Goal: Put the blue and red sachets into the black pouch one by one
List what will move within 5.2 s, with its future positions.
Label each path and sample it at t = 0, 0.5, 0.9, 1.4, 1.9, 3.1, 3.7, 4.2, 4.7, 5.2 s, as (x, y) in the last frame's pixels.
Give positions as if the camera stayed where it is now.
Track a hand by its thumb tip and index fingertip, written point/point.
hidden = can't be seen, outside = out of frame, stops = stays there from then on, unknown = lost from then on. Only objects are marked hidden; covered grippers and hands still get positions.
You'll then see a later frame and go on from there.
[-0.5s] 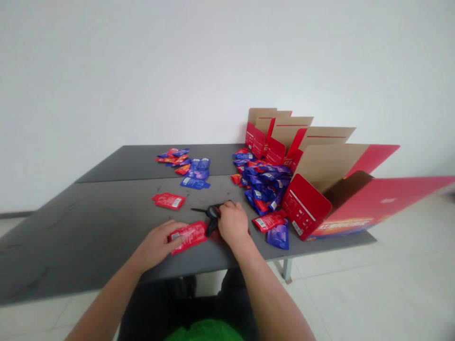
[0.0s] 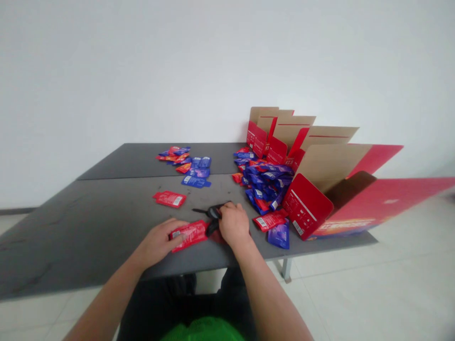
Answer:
black and dark red pouch-like tool with strap: (217, 221) (208, 228) (180, 245) (176, 243) (183, 243) (220, 223) (213, 226) (214, 227) (220, 225) (220, 225)
red sachet: (188, 235) (185, 236) (196, 232) (209, 228) hidden (189, 237) stops
right hand: (219, 214)/(218, 218) (207, 219)/(209, 223) (184, 238)/(184, 235) (178, 237)/(180, 234) (188, 234)/(189, 232) (223, 214)/(223, 216) (213, 217)/(213, 219) (216, 218)/(215, 218) (222, 218)/(220, 217) (223, 216)/(221, 218)

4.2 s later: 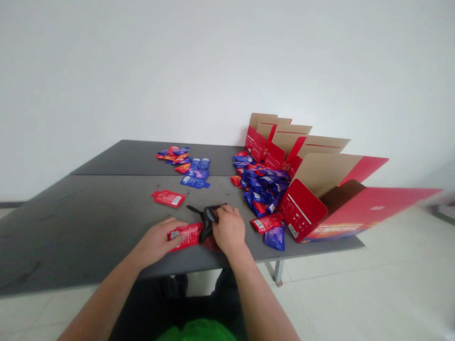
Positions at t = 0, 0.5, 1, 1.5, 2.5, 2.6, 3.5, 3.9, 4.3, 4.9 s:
black and dark red pouch-like tool with strap: (213, 225) (218, 224) (219, 224) (219, 226) (214, 228) (220, 225) (199, 235) (174, 244) (199, 229) (187, 233)
red sachet: (186, 236) (188, 235) (188, 234) (187, 234) (186, 235) (188, 235) (180, 236) (209, 232) (179, 237) hidden
right hand: (215, 217)/(214, 217) (220, 217)/(218, 217) (222, 216)/(220, 217) (221, 218)/(219, 219) (219, 222)/(216, 222) (224, 217)/(222, 217) (202, 227)/(199, 230) (178, 235)/(177, 237) (201, 224)/(198, 223) (191, 230)/(187, 225)

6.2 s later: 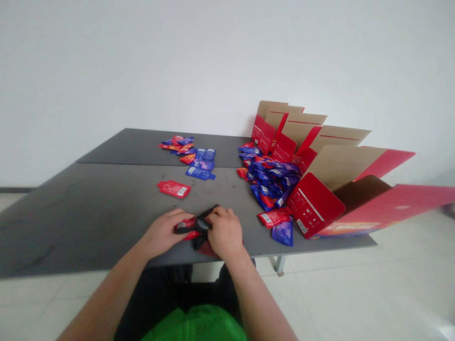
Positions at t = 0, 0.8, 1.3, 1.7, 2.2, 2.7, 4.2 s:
black and dark red pouch-like tool with strap: (207, 229) (193, 226) (198, 224) (223, 218) (224, 219) (223, 219) (231, 227)
right hand: (209, 221)/(206, 222) (200, 223)/(195, 220) (203, 218)/(199, 216) (227, 211)/(222, 210) (228, 210)/(223, 210) (226, 213)/(222, 212) (240, 219)/(235, 215)

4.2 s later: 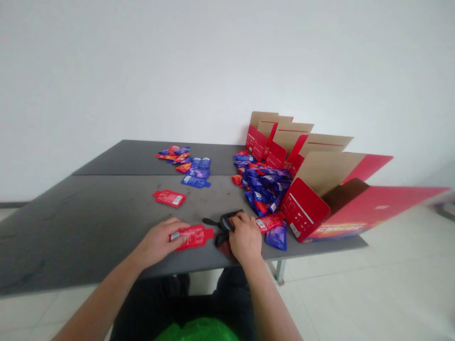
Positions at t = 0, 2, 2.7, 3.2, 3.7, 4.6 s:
right hand: (237, 225)/(232, 221) (230, 226)/(228, 225) (235, 232)/(228, 225) stops

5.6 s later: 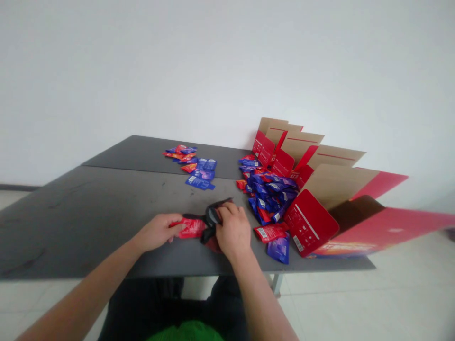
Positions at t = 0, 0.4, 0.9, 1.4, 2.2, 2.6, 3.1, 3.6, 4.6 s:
black and dark red pouch-like tool with strap: (216, 224) (223, 223) (222, 231) (219, 230) (189, 235) (205, 224) (208, 224) (209, 224) (212, 227)
right hand: (218, 217)/(215, 215) (224, 214)/(222, 216) (223, 224)/(219, 227) (222, 223)/(216, 226) (199, 225)/(196, 225) (210, 220)/(207, 219) (212, 219)/(208, 220) (214, 219)/(210, 219) (215, 220)/(212, 220)

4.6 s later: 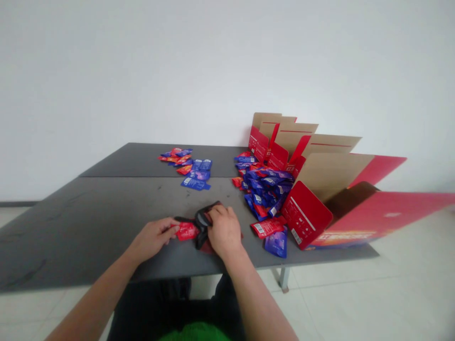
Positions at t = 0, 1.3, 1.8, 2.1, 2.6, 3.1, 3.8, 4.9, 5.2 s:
black and dark red pouch-like tool with strap: (208, 226) (214, 226) (215, 226) (189, 235) (189, 233) (190, 236) (206, 228) (228, 244) (228, 245)
red sachet: (188, 230) (192, 228) (192, 228) hidden hidden hidden (188, 229) (197, 235) (199, 234)
left hand: (177, 229)/(180, 231) (178, 229)/(181, 229) (178, 228)/(180, 230) (174, 232)/(180, 231) (176, 231)/(180, 231) (175, 233)/(181, 231) (177, 229)/(182, 231) (166, 244)/(175, 234) (187, 254)/(190, 241)
right hand: (211, 219)/(208, 220) (214, 220)/(211, 222) (216, 221)/(212, 222) (197, 225)/(192, 223) (195, 224)/(189, 222) (200, 227)/(189, 223) (208, 223)/(202, 221) (236, 236)/(230, 230) (236, 236)/(231, 231)

